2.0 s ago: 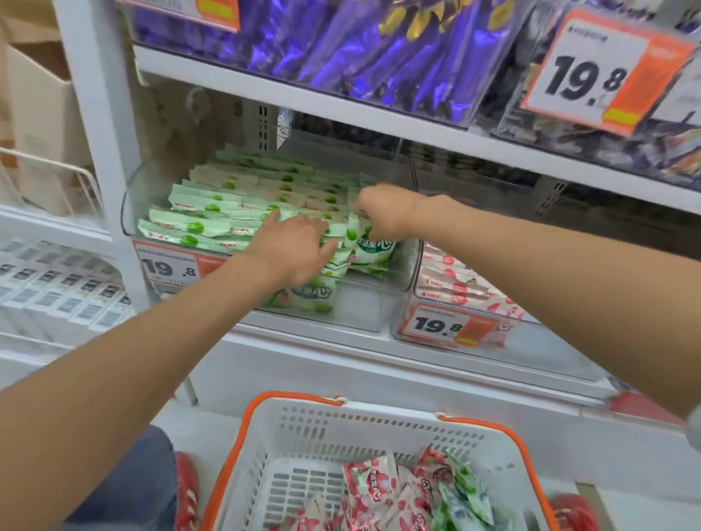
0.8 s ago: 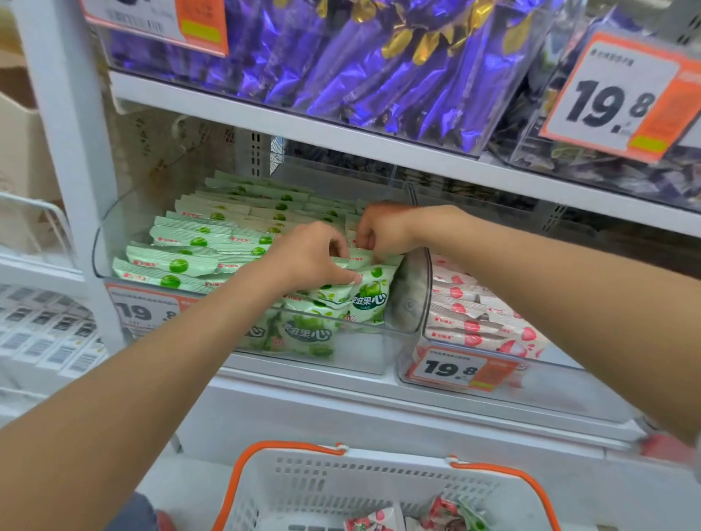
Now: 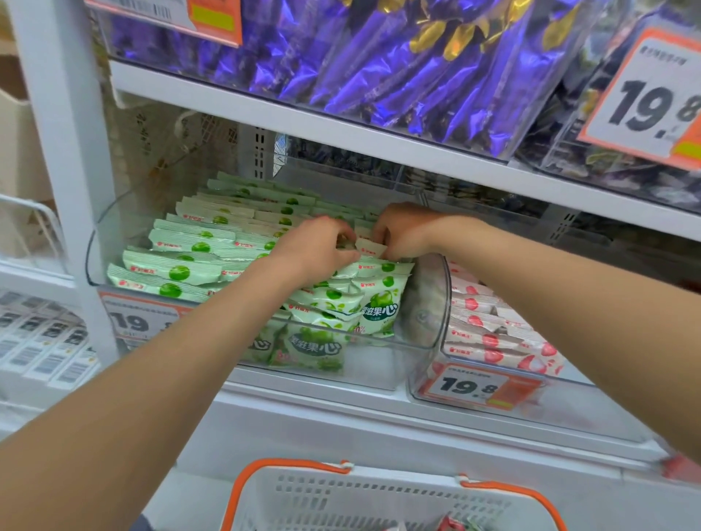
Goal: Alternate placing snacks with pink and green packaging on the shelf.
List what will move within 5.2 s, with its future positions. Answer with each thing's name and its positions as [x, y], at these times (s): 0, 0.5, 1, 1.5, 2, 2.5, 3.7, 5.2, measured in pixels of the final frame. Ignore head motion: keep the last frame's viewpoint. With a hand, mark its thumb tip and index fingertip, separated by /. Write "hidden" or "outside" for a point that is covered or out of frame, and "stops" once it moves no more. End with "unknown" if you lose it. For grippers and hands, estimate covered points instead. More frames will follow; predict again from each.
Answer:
left hand: [361, 253]/[353, 251] [361, 253]/[356, 239] [361, 251]/[352, 218] [363, 248]/[354, 228] [358, 246]/[348, 233] [358, 285]/[346, 293] [370, 369]/[364, 374] [548, 409]/[534, 466]
right hand: [386, 258]/[377, 251] [377, 259]/[369, 266] [385, 241]/[373, 241] [382, 231]/[377, 230] [388, 265]/[370, 261] [407, 266]/[407, 270] [423, 378]/[407, 370] [574, 416]/[563, 450]

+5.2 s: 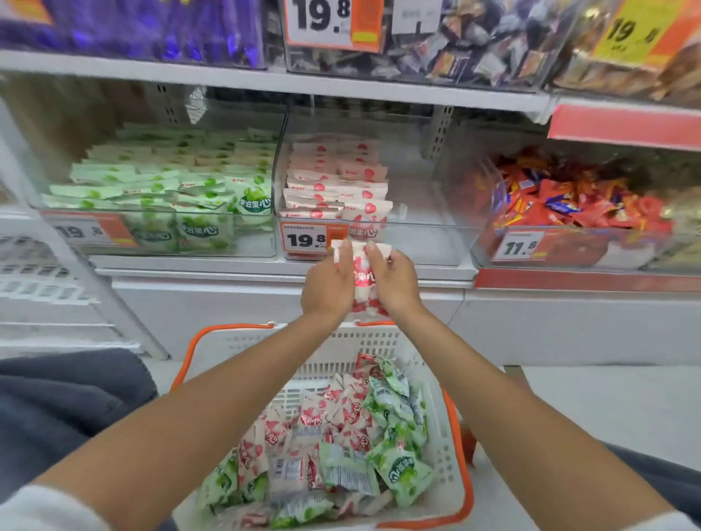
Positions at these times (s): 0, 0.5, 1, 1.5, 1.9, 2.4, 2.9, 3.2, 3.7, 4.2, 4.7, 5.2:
pink snack packet: [363, 278] [394, 185] [368, 224] [367, 227] [367, 230] [367, 230] [367, 230] [367, 230] [367, 230] [367, 230] hidden hidden
pink snack packet: [366, 367] [366, 367] [366, 367] [366, 367] [366, 367] [351, 356] [334, 345] [324, 338] [325, 305] [377, 175] [368, 227] [371, 231]
left hand: [345, 241]/[350, 280] [340, 172]/[337, 202] [353, 200]/[353, 204] [352, 209]/[350, 214] [347, 202]/[347, 206] [285, 373]/[281, 382] [295, 379]/[294, 386] [324, 371]/[308, 370] [337, 303]/[316, 291] [344, 207]/[354, 190] [349, 199]/[352, 204] [358, 210]/[352, 211]
right hand: [368, 244]/[366, 267] [408, 160]/[408, 168] [372, 208]/[382, 214] [380, 206]/[380, 208] [378, 223]/[376, 222] [367, 366]/[363, 361] [369, 378]/[367, 373] [344, 325]/[341, 328] [337, 305]/[333, 284] [390, 156]/[386, 154] [377, 208]/[372, 209] [377, 190]/[379, 190]

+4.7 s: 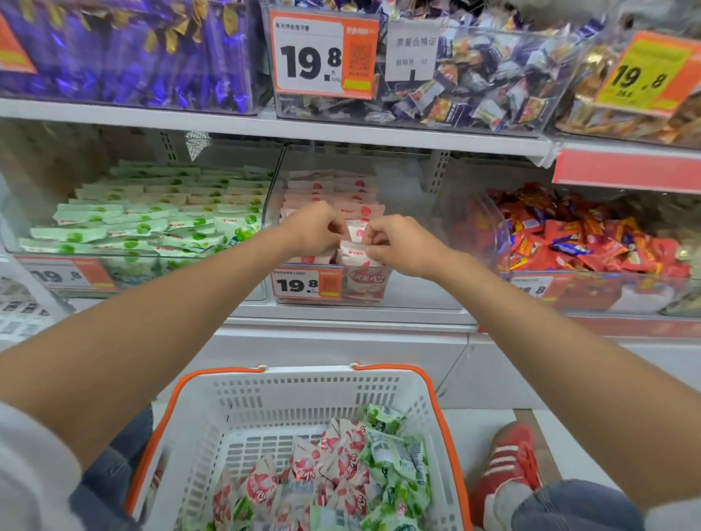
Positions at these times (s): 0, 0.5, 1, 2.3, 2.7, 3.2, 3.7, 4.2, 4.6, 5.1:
green snack packet: hidden hidden hidden hidden hidden [362, 413] [283, 357] [229, 294] [204, 221] [228, 206]
left hand: [344, 240]/[347, 245] [352, 253]/[347, 253] [346, 253]/[341, 254] [340, 242]/[339, 241] [274, 420]/[267, 430] [297, 425]/[299, 424] [267, 331]/[272, 352] [236, 320]/[221, 278] [214, 265]/[211, 227] [194, 226]/[195, 226]
right hand: [373, 251]/[367, 252] [373, 231]/[375, 231] [359, 234]/[355, 253] [377, 232]/[374, 235] [362, 429]/[360, 433] [357, 420]/[361, 416] [287, 351]/[285, 351] [236, 306]/[243, 306] [205, 238]/[220, 223] [243, 213]/[244, 193]

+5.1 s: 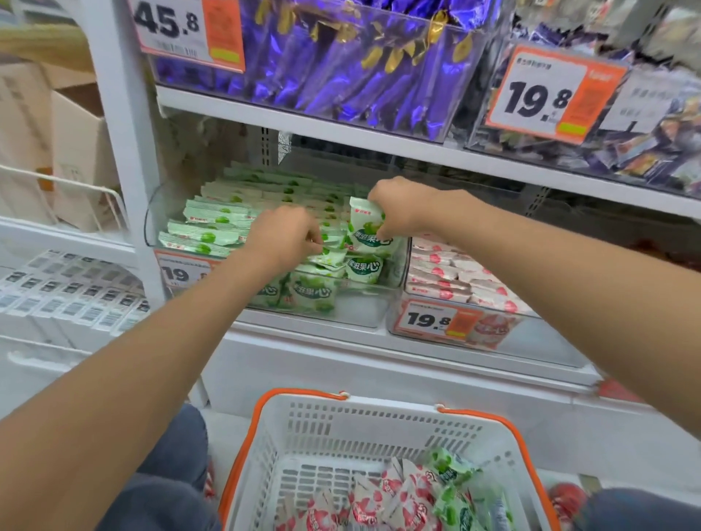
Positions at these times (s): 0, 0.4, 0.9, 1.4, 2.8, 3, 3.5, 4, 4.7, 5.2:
green snack packet: [369, 227] [366, 260] [364, 273] stops
pink snack packet: hidden hidden hidden hidden [416, 475] [408, 478] [421, 437] [531, 304] [490, 238] [487, 240]
left hand: [320, 241]/[318, 240] [317, 242]/[314, 246] [346, 256]/[336, 251] [347, 240]/[347, 245] [336, 473]/[335, 484] [335, 484]/[333, 492] [423, 419]/[406, 444] [526, 267]/[511, 302] [495, 250]/[476, 228] [493, 250]/[478, 228]
right hand: [378, 235]/[387, 216] [366, 267]/[365, 244] [355, 275]/[367, 253] [372, 268]/[377, 251] [423, 510]/[405, 497] [417, 511]/[398, 498] [414, 441]/[419, 424] [534, 305]/[530, 293] [490, 240]/[498, 236] [496, 240]/[498, 242]

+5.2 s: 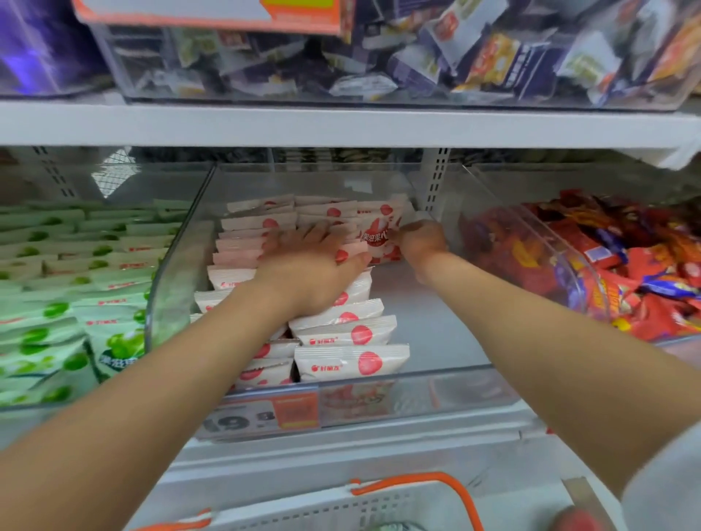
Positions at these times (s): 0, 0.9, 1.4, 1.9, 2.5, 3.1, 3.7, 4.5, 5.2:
pink snack packet: hidden outside outside outside outside [391, 247] [382, 231] [398, 259] [398, 259]
left hand: [364, 254]/[349, 224] outside outside outside [342, 341]/[318, 418] [362, 259]/[340, 252] [363, 256]/[343, 243] [298, 530]/outside outside
right hand: [390, 230]/[397, 231] outside outside outside [371, 433]/[374, 406] [377, 251]/[395, 243] [363, 249]/[392, 234] [375, 480]/[370, 465] outside

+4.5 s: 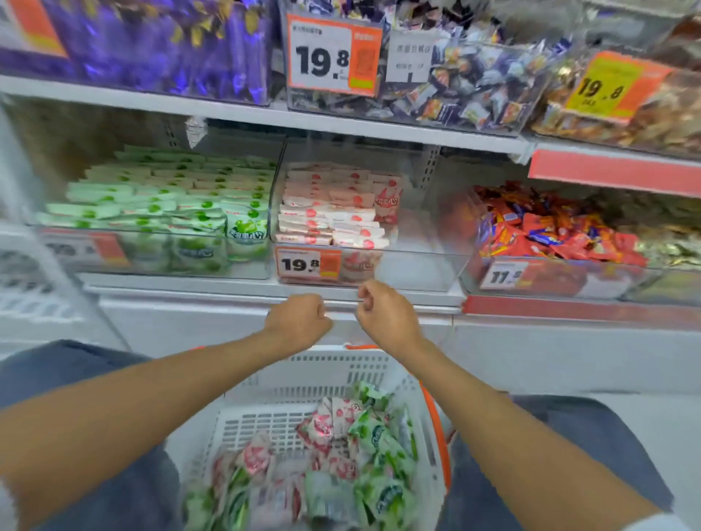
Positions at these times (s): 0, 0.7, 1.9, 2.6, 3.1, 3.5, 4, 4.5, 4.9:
pink snack packet: [319, 425] [312, 430] [379, 247] [399, 202] [386, 202] stops
left hand: [324, 321]/[318, 325] [266, 402]/[260, 415] [372, 221]/[365, 253] [369, 199]/[361, 197] [368, 202]/[355, 192] [366, 200]/[355, 190] [373, 188]/[362, 197] [285, 368]/[276, 375] [217, 467]/[223, 469]
right hand: [364, 305]/[362, 300] [326, 430]/[327, 402] [393, 217]/[378, 254] [394, 204]/[399, 205] [375, 219]/[383, 212] [393, 215]/[389, 212] [404, 214]/[405, 213] [346, 360]/[342, 362] [328, 428]/[324, 433]

